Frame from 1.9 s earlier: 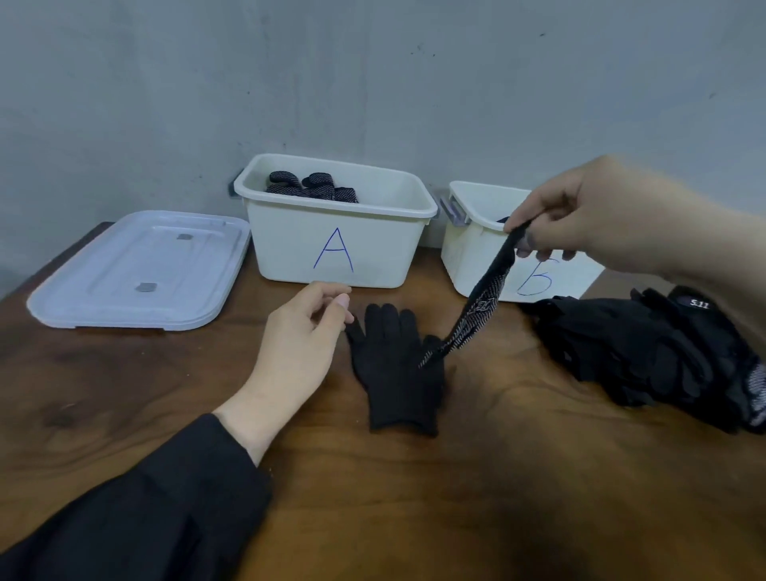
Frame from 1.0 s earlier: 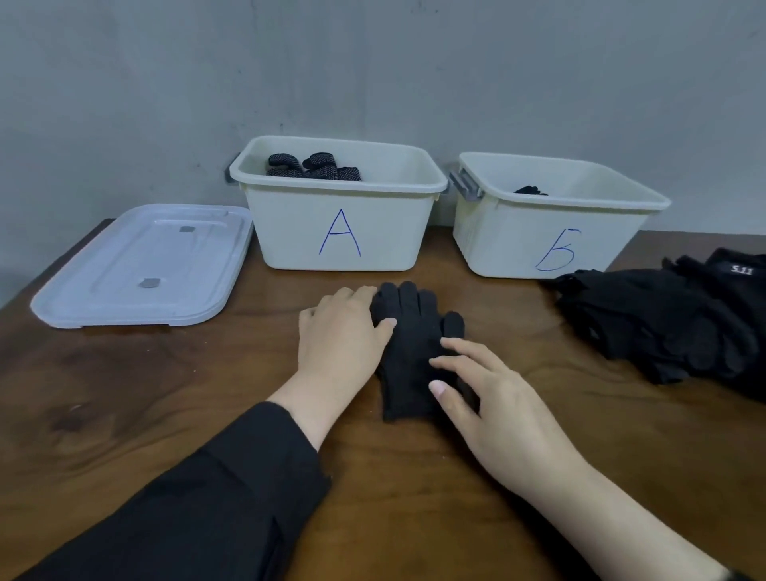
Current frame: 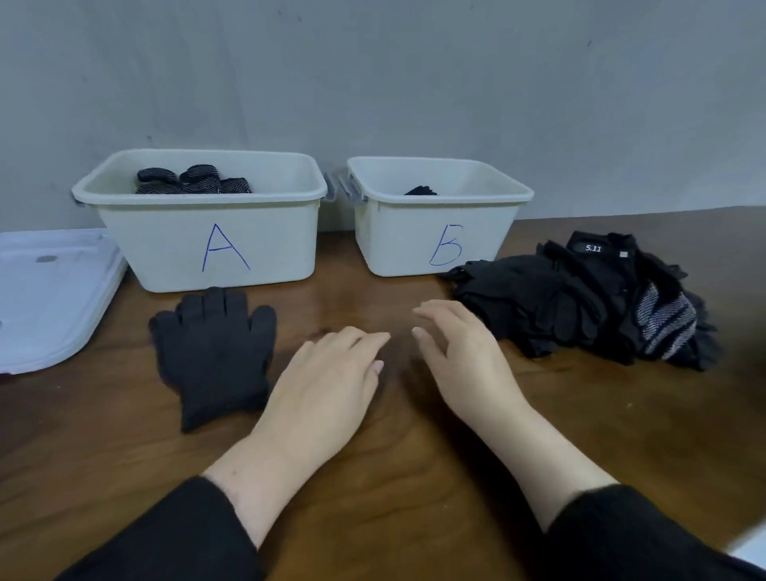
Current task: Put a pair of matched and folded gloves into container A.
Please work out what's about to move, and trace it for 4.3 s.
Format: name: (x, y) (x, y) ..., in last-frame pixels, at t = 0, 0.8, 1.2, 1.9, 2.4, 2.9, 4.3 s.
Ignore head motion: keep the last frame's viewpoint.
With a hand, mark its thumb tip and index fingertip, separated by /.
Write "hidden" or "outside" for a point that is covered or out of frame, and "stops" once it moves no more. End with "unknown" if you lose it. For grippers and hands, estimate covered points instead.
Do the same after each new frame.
black knit glove with dotted palm: (215, 357) (215, 357) (215, 357) (215, 357) (215, 357) (215, 357) (321, 336)
black knit glove with dotted palm: hidden (519, 245) (463, 278) (390, 288) (314, 330) (340, 327) (340, 327)
left hand: (380, 355)/(388, 323) (382, 352)/(386, 318) (377, 333)/(374, 291) (341, 319)/(342, 269) (245, 296)/(257, 280) (254, 402)/(242, 391) (334, 316)/(354, 316)
right hand: (419, 330)/(415, 313) (558, 202)/(554, 206) (470, 179)/(470, 194) (390, 195)/(386, 196) (339, 412)/(325, 379) (334, 391)/(326, 399) (354, 333)/(340, 312)

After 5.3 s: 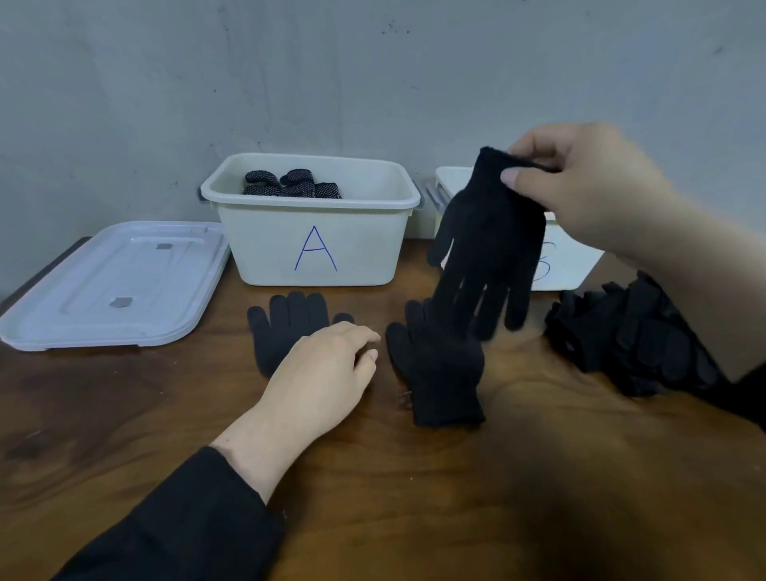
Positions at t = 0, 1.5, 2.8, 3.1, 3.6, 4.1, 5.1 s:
black knit glove with dotted palm: (491, 240) (446, 357) (442, 345) stops
left hand: (372, 345)/(380, 328) (416, 363)/(432, 351) (425, 368)/(433, 343) (409, 373)/(430, 352) (422, 376)/(426, 356) (423, 353)/(428, 343) (421, 360)/(416, 323)
right hand: (505, 172)/(497, 179) (461, 418)/(450, 402) (463, 375)/(457, 356) (459, 395)/(448, 361) (461, 372)/(449, 361) (463, 356)/(460, 343) (458, 364)/(448, 333)

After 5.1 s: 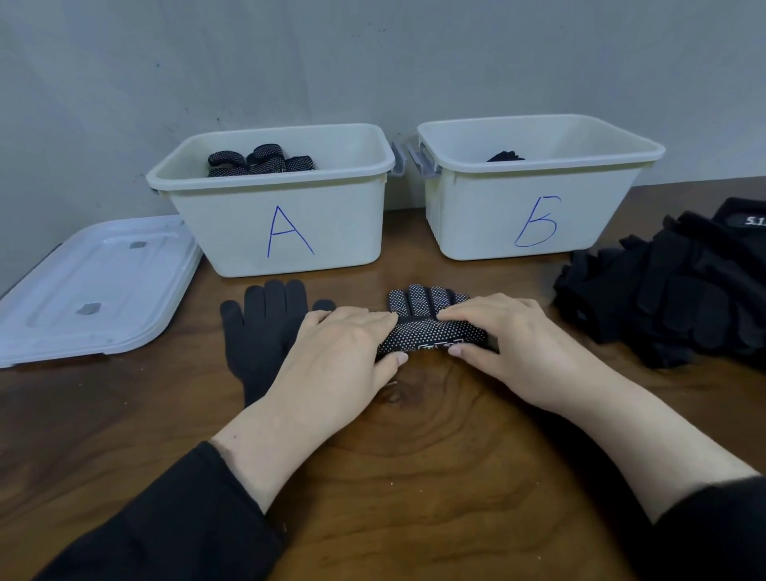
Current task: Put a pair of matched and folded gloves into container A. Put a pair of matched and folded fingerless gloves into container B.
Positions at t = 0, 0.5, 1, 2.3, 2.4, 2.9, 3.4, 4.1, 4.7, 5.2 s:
black knit glove with dotted palm: (427, 326) (440, 337) (443, 344) (433, 294) (414, 227) (330, 144) (324, 163) (331, 155) stops
left hand: (405, 346)/(400, 304) (409, 336)/(421, 309) (406, 328)/(409, 308) (289, 250)/(303, 240) (247, 225)/(262, 213) (228, 206)/(233, 179) (233, 207)/(236, 180) (428, 272)/(443, 243) (528, 325)/(545, 301) (533, 324)/(544, 299)
right hand: (450, 347)/(437, 312) (458, 339)/(448, 327) (456, 328)/(447, 329) (425, 286)/(410, 287) (415, 220)/(404, 227) (332, 127)/(341, 125) (329, 162)/(341, 154) (486, 281)/(473, 280) (592, 326)/(599, 301) (636, 299)/(625, 299)

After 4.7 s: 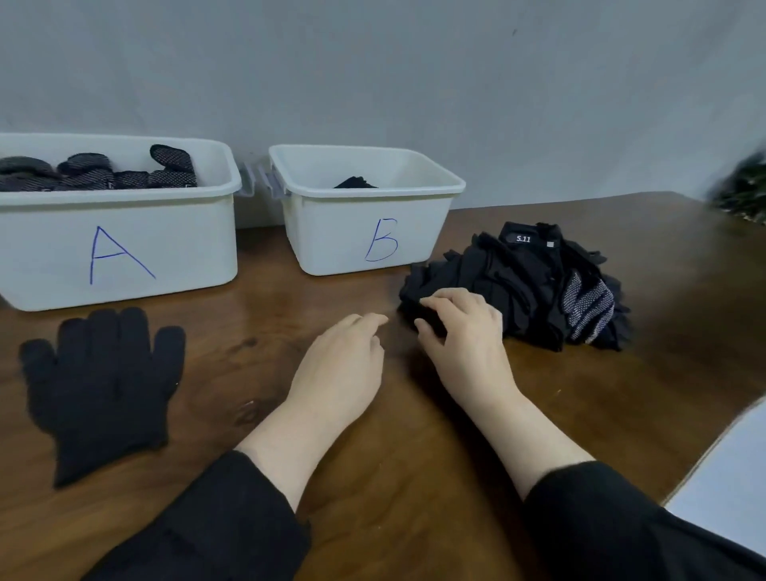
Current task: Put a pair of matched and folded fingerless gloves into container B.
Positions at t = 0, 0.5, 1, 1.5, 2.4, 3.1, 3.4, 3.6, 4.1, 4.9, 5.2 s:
black knit glove with dotted palm: (103, 393) (103, 393) (103, 393) (103, 393) (103, 393) (97, 357) (139, 301) (233, 344) (259, 356) (111, 382) (83, 393)
black knit glove with dotted palm: hidden (467, 296) (500, 199) (413, 300) (239, 347) (236, 356) (236, 356) (236, 356) (236, 356) (153, 370) (151, 368)
left hand: (372, 330)/(386, 308) (375, 329)/(384, 306) (381, 308)/(378, 283) (366, 325)/(379, 339) (153, 441)/(158, 410) (101, 376)/(111, 377) (124, 298)/(137, 293) (285, 386)/(294, 365) (223, 326)/(196, 295) (54, 354)/(54, 305) (111, 359)/(117, 354)
right hand: (423, 325)/(427, 304) (451, 300)/(446, 300) (552, 134)/(536, 143) (418, 206)/(412, 219) (263, 414)/(250, 391) (260, 419)/(245, 410) (248, 432)/(231, 423) (311, 360)/(301, 372) (282, 380)/(296, 338) (140, 415)/(148, 371) (156, 405)/(155, 368)

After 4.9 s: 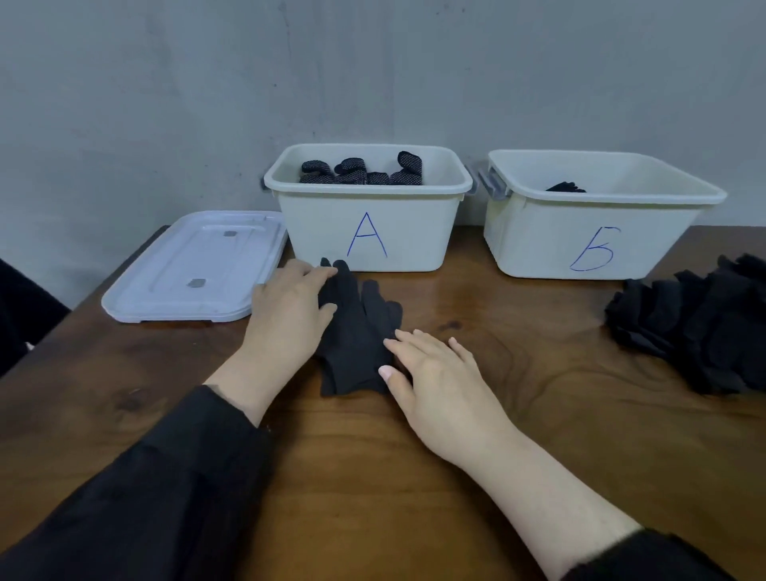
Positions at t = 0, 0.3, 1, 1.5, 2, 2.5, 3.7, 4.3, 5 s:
black knit glove with dotted palm: (349, 332) (339, 335) (326, 334) stops
black fingerless glove: outside outside outside outside outside (711, 286) (509, 342) (502, 339) (508, 328)
left hand: (327, 302)/(330, 267) (364, 313)/(363, 311) (570, 342)/(565, 321) (595, 349)/(597, 324) (583, 340)/(585, 317) (584, 305)/(569, 276) (474, 309)/(478, 299) (505, 353)/(492, 331) (511, 343)/(502, 329)
right hand: (385, 360)/(385, 328) (396, 356)/(391, 327) (624, 342)/(615, 337) outside outside (734, 225)/(714, 249) (526, 392)/(512, 363) (522, 387)/(512, 342) (555, 362)/(537, 334)

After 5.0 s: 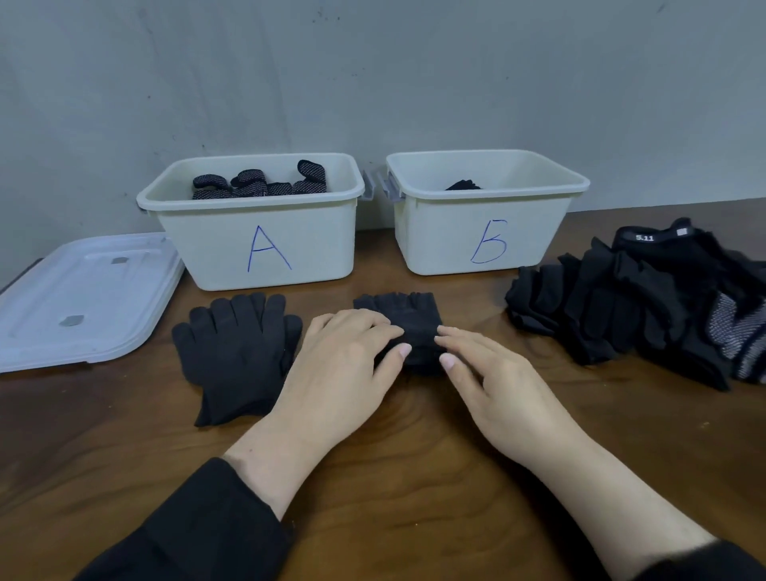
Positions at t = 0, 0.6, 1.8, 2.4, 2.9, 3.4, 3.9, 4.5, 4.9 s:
black fingerless glove: (668, 249) (668, 249) (695, 181) (534, 306) (419, 283) (426, 250) (407, 232) (395, 330) (403, 332)
left hand: (404, 342)/(401, 328) (559, 354)/(557, 338) (551, 315)/(549, 298) (465, 286)/(481, 300) (329, 273)/(340, 264) (298, 295)/(307, 277) (347, 323)/(358, 324) (387, 352)/(387, 321) (387, 340)/(391, 331)
right hand: (447, 355)/(433, 329) (648, 297)/(638, 282) (697, 152)/(723, 150) (518, 252)/(511, 232) (471, 239)/(459, 234) (453, 224)/(457, 216) (429, 209)/(420, 205) (407, 381)/(397, 342) (450, 325)/(435, 317)

